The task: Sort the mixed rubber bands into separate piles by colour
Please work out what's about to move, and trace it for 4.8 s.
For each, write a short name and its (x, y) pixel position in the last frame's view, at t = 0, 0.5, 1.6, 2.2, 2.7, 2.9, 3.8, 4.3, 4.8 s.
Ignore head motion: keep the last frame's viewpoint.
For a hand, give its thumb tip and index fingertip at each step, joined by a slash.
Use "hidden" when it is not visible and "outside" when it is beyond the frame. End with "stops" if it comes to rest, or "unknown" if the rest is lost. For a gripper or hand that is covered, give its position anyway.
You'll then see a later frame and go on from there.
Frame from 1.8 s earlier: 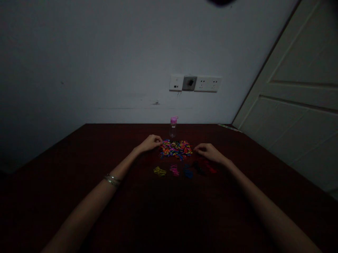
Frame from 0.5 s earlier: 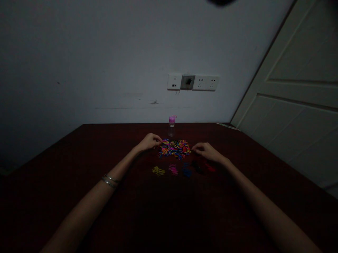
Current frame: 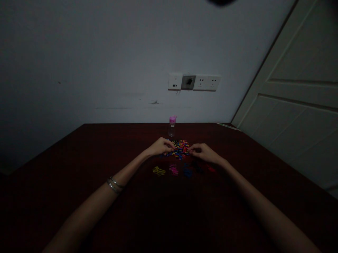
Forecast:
black rubber band: (175, 148) (182, 154) (195, 159) hidden hidden hidden hidden hidden hidden
red rubber band: hidden hidden hidden hidden (161, 144) (161, 143) (181, 151) (194, 153) (202, 157)
left hand: (174, 150)/(175, 150) (180, 156)/(181, 155) (161, 146)/(160, 146) (160, 147)/(160, 147) (161, 144)/(161, 145) (161, 144)/(161, 145) (180, 153)/(180, 154) (171, 145)/(170, 145) (159, 148)/(160, 145)
right hand: (191, 153)/(188, 153) (186, 158)/(183, 156) (198, 158)/(194, 158) (197, 153)/(194, 154) (197, 154)/(193, 155) (197, 154)/(193, 155) (184, 153)/(181, 152) (197, 151)/(196, 153) (205, 151)/(202, 149)

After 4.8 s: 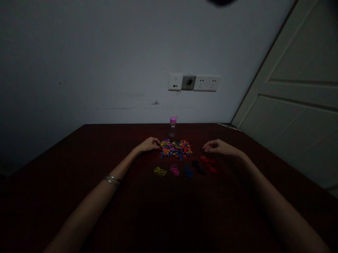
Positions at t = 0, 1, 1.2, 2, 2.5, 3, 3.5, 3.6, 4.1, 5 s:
pink rubber band: hidden (187, 144) (187, 142) (173, 167) hidden hidden hidden hidden hidden hidden
left hand: (160, 148)/(161, 146) (161, 146)/(162, 147) (161, 146)/(161, 147) (159, 144)/(159, 145) (161, 142)/(160, 140) (161, 143)/(162, 144) (160, 143)/(160, 144) (160, 143)/(160, 144) (157, 143)/(158, 143) (162, 141)/(162, 141)
right hand: (206, 151)/(203, 149) (188, 146)/(187, 146) (189, 143)/(188, 144) (174, 164)/(173, 165) (189, 146)/(187, 144) (190, 149)/(189, 148) (190, 148)/(187, 148) (190, 148)/(187, 147) (190, 148)/(186, 144) (190, 147)/(187, 143)

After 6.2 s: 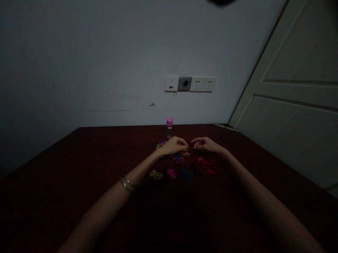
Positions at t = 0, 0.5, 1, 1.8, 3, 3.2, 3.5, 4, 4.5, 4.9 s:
yellow rubber band: hidden hidden hidden (187, 147) (181, 149) (180, 148) (174, 152) (162, 160) hidden hidden
left hand: (187, 148)/(188, 149) (158, 141)/(159, 141) (159, 147)/(159, 146) (158, 146)/(158, 146) (181, 152)/(182, 152) (179, 151)/(181, 152) (168, 146)/(169, 145) (157, 145)/(159, 144) (155, 147)/(155, 147) (153, 145)/(153, 145)
right hand: (196, 148)/(191, 144) (203, 155)/(197, 152) (187, 150)/(185, 148) (190, 150)/(187, 149) (183, 150)/(180, 148) (183, 150)/(180, 148) (177, 153)/(174, 151) (168, 162)/(163, 161) (185, 146)/(182, 146) (186, 146)/(183, 146)

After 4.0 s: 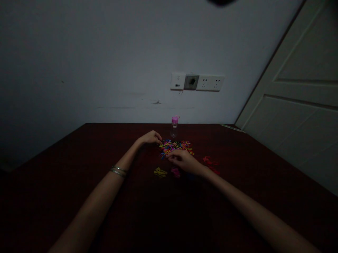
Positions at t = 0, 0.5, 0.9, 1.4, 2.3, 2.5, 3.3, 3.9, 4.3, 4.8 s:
blue rubber band: hidden (159, 145) (158, 143) (186, 165) hidden hidden hidden hidden hidden hidden
yellow rubber band: hidden hidden hidden hidden (191, 153) (191, 152) (179, 155) hidden hidden hidden
left hand: (161, 143)/(162, 142) (159, 144)/(159, 145) (157, 143)/(157, 143) (184, 165)/(184, 164) (161, 138)/(161, 139) (162, 140)/(161, 141) (162, 140)/(161, 141) (162, 142)/(162, 142) (159, 144)/(161, 142) (158, 144)/(159, 145)
right hand: (172, 160)/(166, 159) (189, 145)/(186, 145) (190, 146)/(187, 145) (191, 148)/(188, 146) (196, 154)/(191, 153) (196, 153)/(191, 152) (182, 157)/(178, 155) (177, 155)/(172, 154) (196, 143)/(193, 143) (198, 144)/(195, 143)

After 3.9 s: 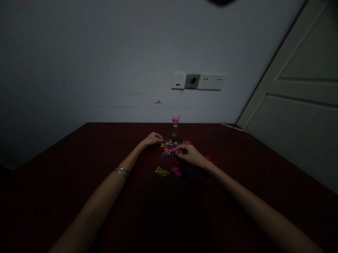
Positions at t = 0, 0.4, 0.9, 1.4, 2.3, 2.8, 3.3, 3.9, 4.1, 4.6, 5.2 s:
yellow rubber band: hidden hidden (160, 144) (161, 139) (177, 148) (176, 149) (163, 159) hidden hidden hidden hidden
red rubber band: hidden hidden hidden hidden (179, 149) (184, 147) (207, 156) (207, 157) hidden hidden hidden
left hand: (163, 141)/(163, 142) (160, 144)/(162, 142) (159, 143)/(160, 144) (157, 140)/(160, 141) (176, 149)/(177, 151) (173, 148)/(176, 149) (160, 157)/(163, 160) (165, 151)/(163, 154) (164, 136)/(162, 141) (160, 135)/(160, 141) (161, 137)/(160, 142)
right hand: (178, 154)/(173, 153) (197, 143)/(194, 142) (199, 144)/(196, 143) (197, 145)/(194, 144) (182, 151)/(180, 149) (187, 147)/(185, 147) (210, 154)/(208, 155) (205, 151)/(202, 152) (206, 154)/(204, 157) (203, 151)/(201, 154) (198, 153)/(195, 153)

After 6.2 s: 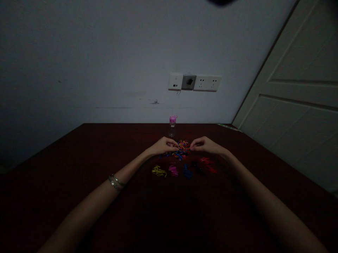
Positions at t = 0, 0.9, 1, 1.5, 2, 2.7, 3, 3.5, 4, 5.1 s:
blue rubber band: (181, 149) (188, 164) (188, 167) (188, 168) hidden hidden hidden hidden hidden hidden
red rubber band: (188, 149) (194, 149) (198, 151) (200, 154) hidden hidden hidden hidden hidden hidden
pink rubber band: hidden hidden hidden hidden (183, 155) (184, 151) (183, 146) (179, 147) (180, 149) (178, 150)
left hand: (178, 150)/(179, 148) (185, 164)/(186, 165) (186, 168)/(188, 168) (185, 164)/(187, 164) (164, 142)/(165, 143) (162, 142)/(163, 144) (171, 143)/(171, 144) (180, 150)/(179, 153) (181, 152)/(179, 156) (179, 151)/(177, 154)
right hand: (192, 149)/(191, 150) (199, 149)/(198, 150) (202, 150)/(201, 152) (202, 152)/(199, 152) (188, 156)/(184, 156) (186, 151)/(186, 153) (185, 146)/(184, 148) (181, 147)/(180, 148) (182, 148)/(180, 146) (185, 144)/(184, 143)

